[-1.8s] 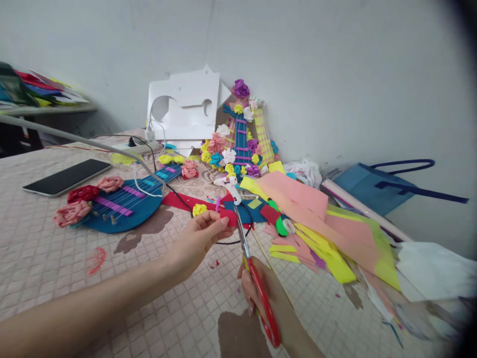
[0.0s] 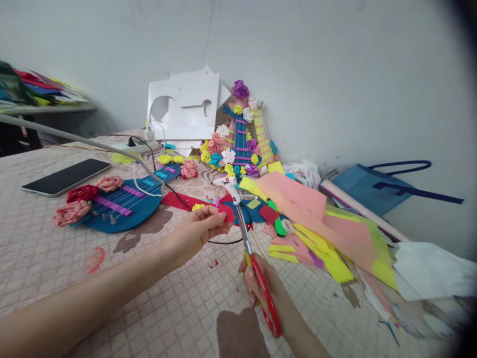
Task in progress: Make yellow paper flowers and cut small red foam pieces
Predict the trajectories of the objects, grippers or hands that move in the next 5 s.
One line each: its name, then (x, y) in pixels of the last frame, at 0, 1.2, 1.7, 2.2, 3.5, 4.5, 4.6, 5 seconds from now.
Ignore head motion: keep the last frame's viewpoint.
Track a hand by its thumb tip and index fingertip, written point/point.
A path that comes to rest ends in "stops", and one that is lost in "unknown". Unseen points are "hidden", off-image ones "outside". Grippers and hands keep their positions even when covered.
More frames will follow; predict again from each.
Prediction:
scissors with red and yellow handles: (251, 257) (256, 255) (270, 244) (277, 242) (295, 243) (284, 241) stops
small rounded red foam piece: (226, 214) (205, 229) stops
small red foam square: (195, 248) (195, 248) (195, 248) (202, 246) (270, 245) (262, 243) (260, 239) (258, 240)
left hand: (228, 216)/(218, 218) (191, 241)/(191, 238) (192, 242)/(194, 239) (202, 247)/(206, 241) (204, 211)/(211, 208) (216, 232)/(225, 228) (218, 240)/(226, 240) (230, 294)/(249, 298)
right hand: (244, 267)/(245, 278) (248, 263)/(248, 270) (265, 249)/(258, 257) (270, 247)/(262, 254) (273, 248)/(282, 247) (264, 249)/(273, 245) stops

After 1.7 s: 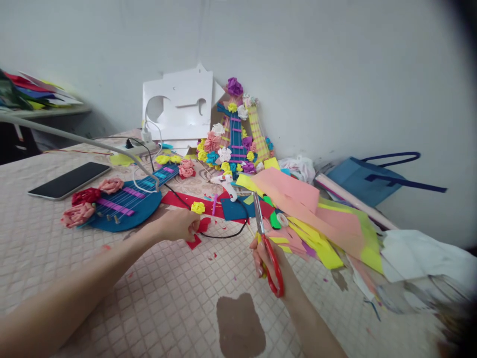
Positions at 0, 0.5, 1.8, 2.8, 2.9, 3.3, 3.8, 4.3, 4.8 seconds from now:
scissors with red and yellow handles: (263, 237) (269, 235) (286, 235) (277, 233) (274, 230) (274, 232) (253, 239) (253, 234) (264, 239)
small red foam square: (194, 242) (201, 241) (262, 237) (256, 235) (254, 232) (252, 233) (230, 248) (232, 251) (238, 251)
left hand: (192, 238)/(194, 234) (201, 241)/(205, 236) (202, 209)/(208, 206) (213, 228)/(222, 223) (216, 234)/(223, 234) (227, 281)/(243, 284) (224, 258)/(237, 248) (220, 256)/(237, 252) (231, 254)/(236, 258)
right hand: (258, 241)/(253, 249) (263, 239)/(257, 246) (266, 239)/(274, 239) (259, 241)/(267, 238) (258, 240)/(266, 237) (256, 239)/(264, 238) (236, 251)/(244, 249) (237, 248)/(244, 245) (248, 248)/(250, 248)

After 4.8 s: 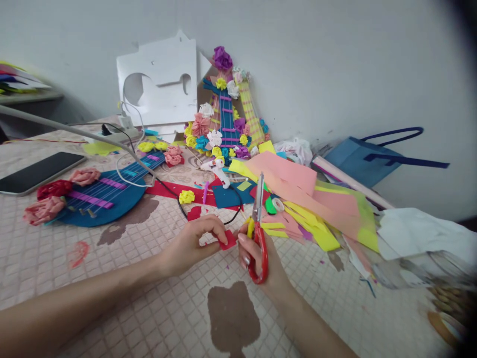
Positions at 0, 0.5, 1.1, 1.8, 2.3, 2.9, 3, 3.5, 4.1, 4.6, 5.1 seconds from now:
scissors with red and yellow handles: (256, 226) (250, 228) (247, 231) stops
small red foam square: (227, 240) (230, 244) (224, 247) (221, 244) (223, 248) stops
left hand: (221, 243)/(226, 247) (230, 247)/(223, 247) (226, 249)/(221, 237) (229, 248)/(220, 252) (228, 247)/(219, 252) (228, 248)/(217, 252) (226, 250)/(217, 254) (228, 252)/(221, 254) (226, 246)/(220, 253) stops
right hand: (240, 235)/(242, 236) (230, 242)/(238, 239) (228, 243)/(233, 244) (223, 247)/(233, 240) (227, 245)/(233, 242) (227, 245)/(233, 243) (223, 246)/(232, 243) (225, 244)/(235, 240) (230, 241)/(236, 241) (225, 243)/(235, 240) (226, 244)/(236, 240)

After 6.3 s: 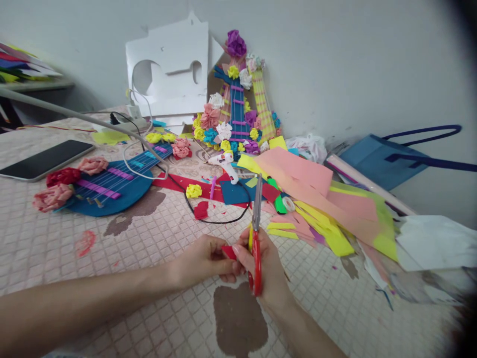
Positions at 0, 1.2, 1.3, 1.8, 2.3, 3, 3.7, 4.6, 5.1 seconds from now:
scissors with red and yellow handles: (256, 234) (266, 214) (266, 213) (261, 220) (260, 225) (262, 225) (241, 238) stops
small red foam square: (229, 253) (242, 221) (242, 222) (238, 223) (233, 220) (236, 227) (218, 192) stops
left hand: (245, 268)/(238, 271) (207, 203)/(202, 209) (212, 200)/(201, 210) (241, 217)/(235, 224) (239, 220)/(230, 224) (242, 228)/(235, 232) (219, 190)/(212, 194) stops
right hand: (233, 245)/(245, 241) (243, 228)/(256, 223) (242, 228)/(253, 222) (239, 233)/(249, 228) (238, 236)/(246, 233) (239, 233)/(247, 231) (228, 250)/(229, 253) (226, 249)/(236, 256) unknown

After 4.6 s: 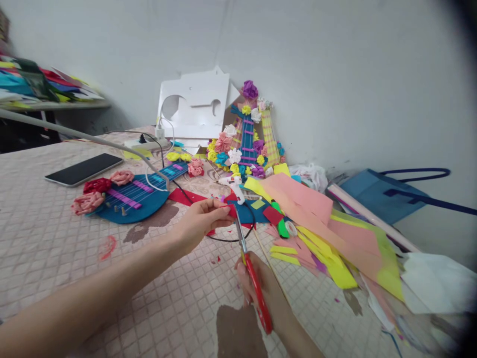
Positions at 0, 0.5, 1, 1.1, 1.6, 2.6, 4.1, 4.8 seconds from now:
scissors with red and yellow handles: (246, 256) (246, 255) (246, 255) (246, 254) (247, 254) (249, 255) (255, 252) (268, 243)
small red foam square: (231, 212) (230, 211) (231, 210) (230, 211) (233, 215) (234, 216) (235, 219) (244, 262)
left hand: (233, 210)/(225, 212) (232, 210)/(224, 212) (233, 210)/(225, 212) (233, 210)/(225, 212) (236, 214)/(228, 215) (236, 215)/(229, 217) (238, 217)/(230, 220) (251, 260)/(240, 260)

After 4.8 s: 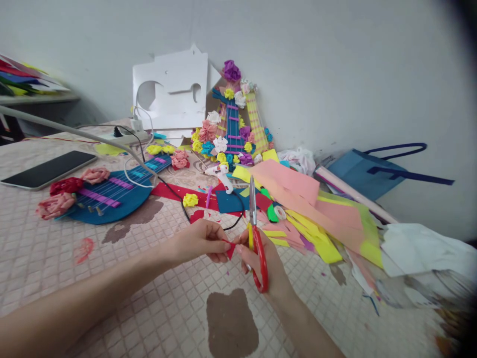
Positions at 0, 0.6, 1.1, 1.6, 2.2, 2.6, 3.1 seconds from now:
left hand: (236, 247)/(226, 248) (236, 250)/(226, 249) (236, 250)/(227, 250) (236, 248)/(228, 243) (235, 246)/(229, 236) (232, 242)/(228, 241) (232, 244)/(234, 243)

